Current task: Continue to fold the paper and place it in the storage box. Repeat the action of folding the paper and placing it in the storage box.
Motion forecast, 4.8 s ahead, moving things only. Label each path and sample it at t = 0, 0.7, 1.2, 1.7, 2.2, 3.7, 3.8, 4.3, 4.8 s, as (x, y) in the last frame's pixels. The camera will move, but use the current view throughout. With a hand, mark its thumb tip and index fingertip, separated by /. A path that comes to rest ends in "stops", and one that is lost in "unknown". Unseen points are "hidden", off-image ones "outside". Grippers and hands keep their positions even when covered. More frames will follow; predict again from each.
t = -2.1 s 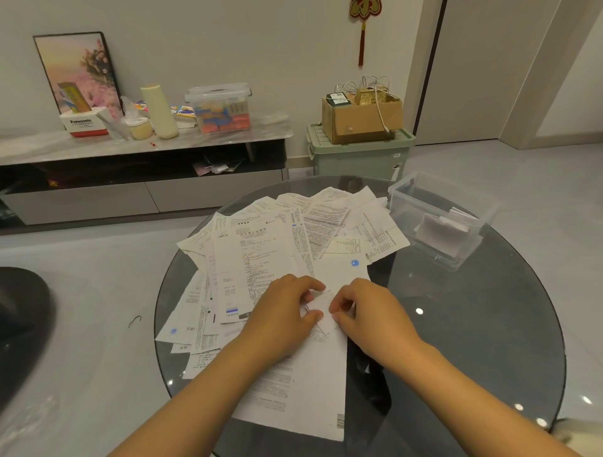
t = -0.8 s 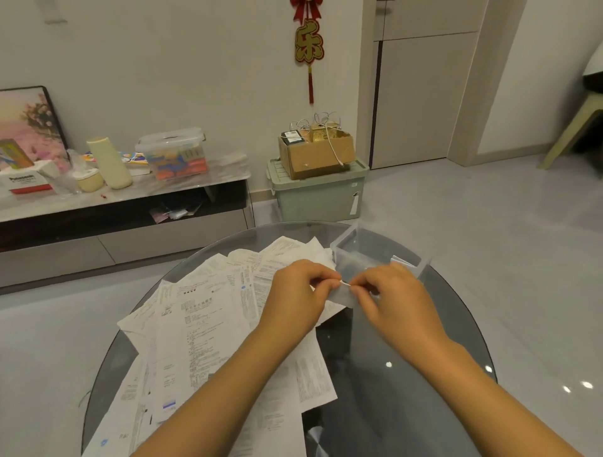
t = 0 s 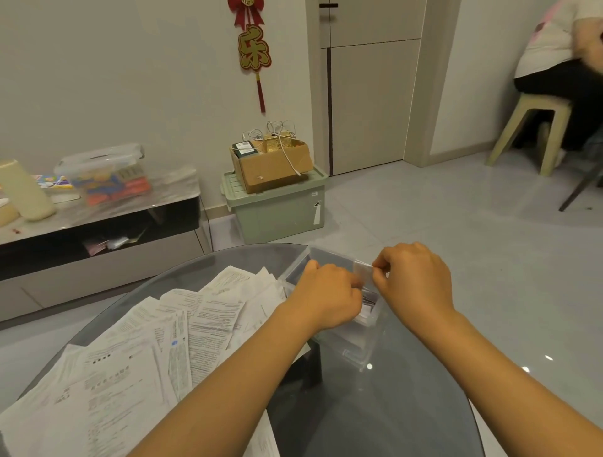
small folded white paper: (363, 275) (361, 288) hidden hidden hidden hidden hidden hidden hidden
long white printed leaflet: (264, 441) (264, 441) (264, 441) (264, 441) (247, 453) (246, 402) (253, 404) (275, 431) (266, 416)
left hand: (354, 284)/(358, 295) (346, 280)/(355, 280) (276, 336)/(292, 311) outside outside outside outside outside outside
right hand: (383, 266)/(380, 269) (380, 272)/(375, 266) (288, 337)/(292, 324) outside outside outside/(228, 433) outside/(234, 430) outside outside

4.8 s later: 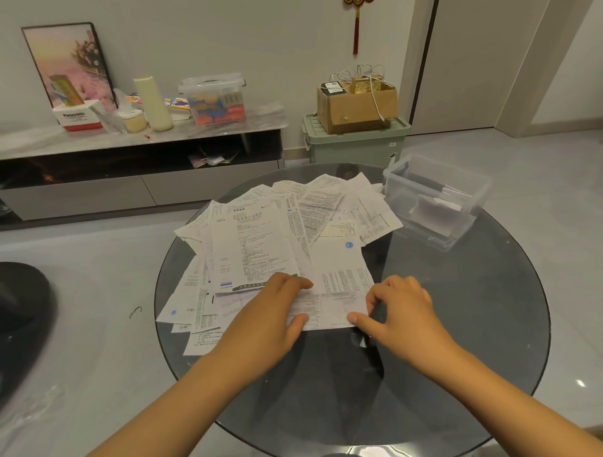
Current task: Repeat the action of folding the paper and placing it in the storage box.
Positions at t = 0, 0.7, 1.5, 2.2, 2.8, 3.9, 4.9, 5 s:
long white printed leaflet: (326, 311) (334, 330) (334, 336) (317, 310) (323, 312) (425, 192) (445, 205) (446, 206)
left hand: (311, 309)/(316, 276) (327, 338)/(336, 294) (339, 366)/(345, 310) (314, 314)/(316, 277) (312, 294)/(319, 273) (436, 167)/(437, 161) (453, 177)/(456, 188) (452, 180)/(455, 189)
right hand: (344, 309)/(363, 308) (352, 345)/(351, 343) (346, 340)/(349, 350) (333, 321)/(324, 295) (316, 334)/(317, 294) (452, 166)/(449, 171) (471, 176)/(464, 175) (472, 176)/(468, 175)

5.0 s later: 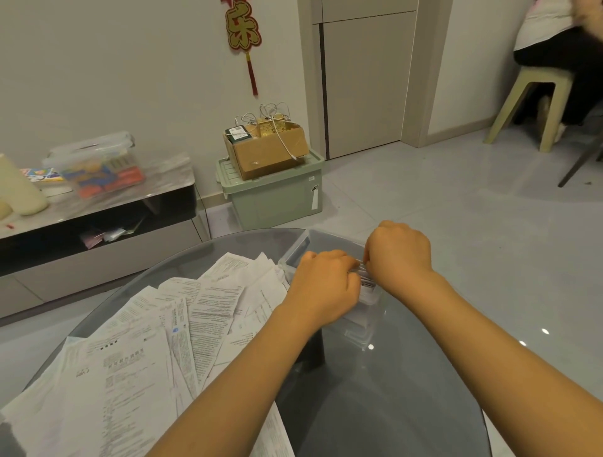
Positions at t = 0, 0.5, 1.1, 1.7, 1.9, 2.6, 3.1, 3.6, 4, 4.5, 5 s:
white leaflet with blue label and dark stripe: (121, 400) (121, 400) (121, 400) (173, 396) (199, 412) (222, 430) (219, 442) (223, 415) (236, 443) outside (213, 434)
left hand: (352, 268)/(361, 265) (307, 286)/(321, 269) (205, 435)/(216, 389) outside/(195, 424) outside/(206, 447) outside/(200, 423) outside/(213, 455) (194, 453)/(197, 405) outside/(218, 421) outside/(226, 448) (201, 452)/(209, 417)
right hand: (375, 249)/(371, 245) (335, 261)/(326, 255) (221, 438)/(215, 413) outside/(181, 433) outside (226, 439)/(211, 382) outside/(207, 455) (223, 424)/(209, 386) (243, 454)/(223, 424) outside (211, 442)/(192, 430)

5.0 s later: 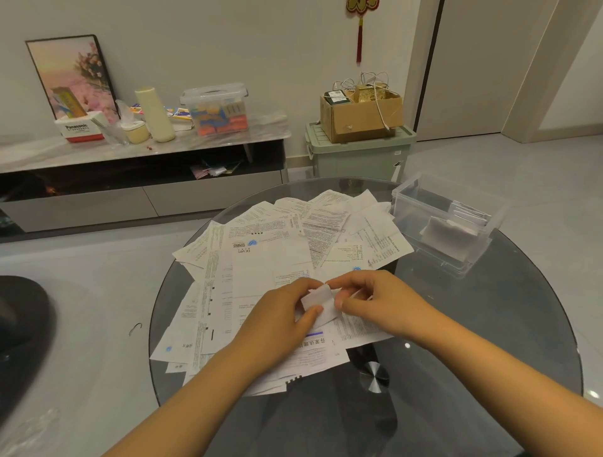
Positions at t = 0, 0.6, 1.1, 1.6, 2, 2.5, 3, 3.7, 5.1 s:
white leaflet with blue label and dark stripe: (321, 304) (321, 314) (353, 286) (408, 241) (483, 178) (491, 192) (485, 200) hidden hidden
white leaflet with QR code and blue logo: (271, 281) (271, 281) (271, 281) (271, 281) (271, 281) (271, 281) (271, 281) (271, 281) (300, 278)
left hand: (323, 303)/(329, 284) (313, 299)/(319, 283) (353, 282)/(352, 279) (395, 232)/(400, 233) (442, 184)/(449, 176) (486, 204)/(476, 209) (474, 203)/(476, 195) (483, 200)/(483, 195) (335, 306)/(341, 259)
right hand: (333, 297)/(321, 285) (307, 331)/(311, 299) (358, 274)/(355, 278) (412, 232)/(406, 234) (485, 188)/(481, 185) (495, 199)/(492, 194) (501, 203)/(491, 203) (501, 199)/(490, 194) (331, 314)/(327, 281)

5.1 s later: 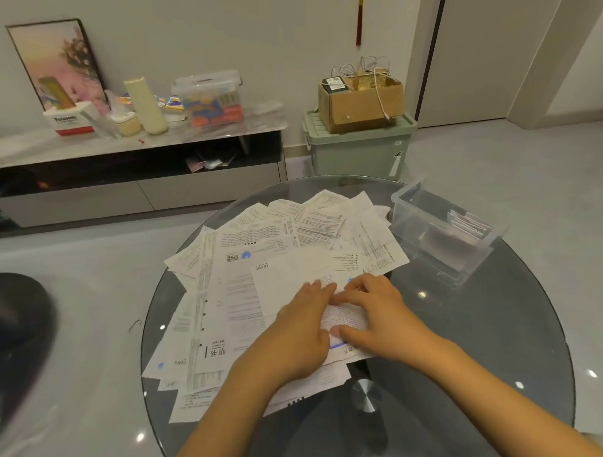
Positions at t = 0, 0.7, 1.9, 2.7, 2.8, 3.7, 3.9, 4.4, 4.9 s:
white leaflet with QR code and blue logo: (294, 287) (308, 296) (338, 307) (335, 306) (336, 306) (344, 305) (330, 306) (332, 321) (340, 296)
left hand: (328, 322)/(335, 272) (325, 331)/(337, 323) (330, 325)/(329, 293) (312, 291)/(309, 254) (312, 293)/(310, 260) (351, 304)/(341, 312) (337, 306)/(333, 276) (328, 322)/(328, 299) (336, 291)/(341, 290)
right hand: (324, 331)/(320, 293) (340, 343)/(340, 340) (342, 336)/(341, 288) (356, 298)/(361, 270) (355, 299)/(356, 275) (356, 301)/(336, 282) (345, 306)/(330, 281) (327, 339)/(323, 306) (354, 292)/(343, 291)

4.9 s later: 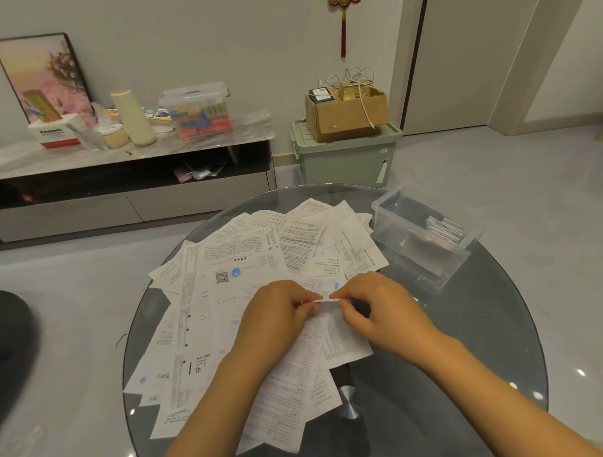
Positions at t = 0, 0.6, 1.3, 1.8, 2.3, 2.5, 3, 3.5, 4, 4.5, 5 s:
white leaflet with QR code and blue logo: (327, 302) (388, 237) (458, 203) (453, 216) (459, 223) (460, 223) hidden hidden hidden hidden hidden
pale pink printed sheet: (292, 367) (292, 367) (292, 367) (292, 367) (292, 367) (292, 367) (292, 367) (292, 367) (296, 313) (278, 312) (286, 320)
left hand: (319, 297)/(324, 297) (377, 225)/(387, 223) (442, 218)/(455, 209) (446, 221)/(444, 223) (454, 223)/(463, 219) (456, 218)/(462, 211) (387, 246)/(396, 225) (302, 317)/(301, 296) (294, 300)/(286, 265) (306, 384)/(309, 325) (298, 331)/(300, 331)
right hand: (337, 298)/(326, 298) (402, 234)/(390, 226) (479, 206)/(473, 200) (473, 213)/(468, 209) (476, 213)/(470, 213) (477, 208)/(471, 210) (408, 245)/(401, 229) (330, 303)/(323, 290) (304, 370)/(292, 324) (306, 362)/(307, 344) (312, 332)/(333, 335)

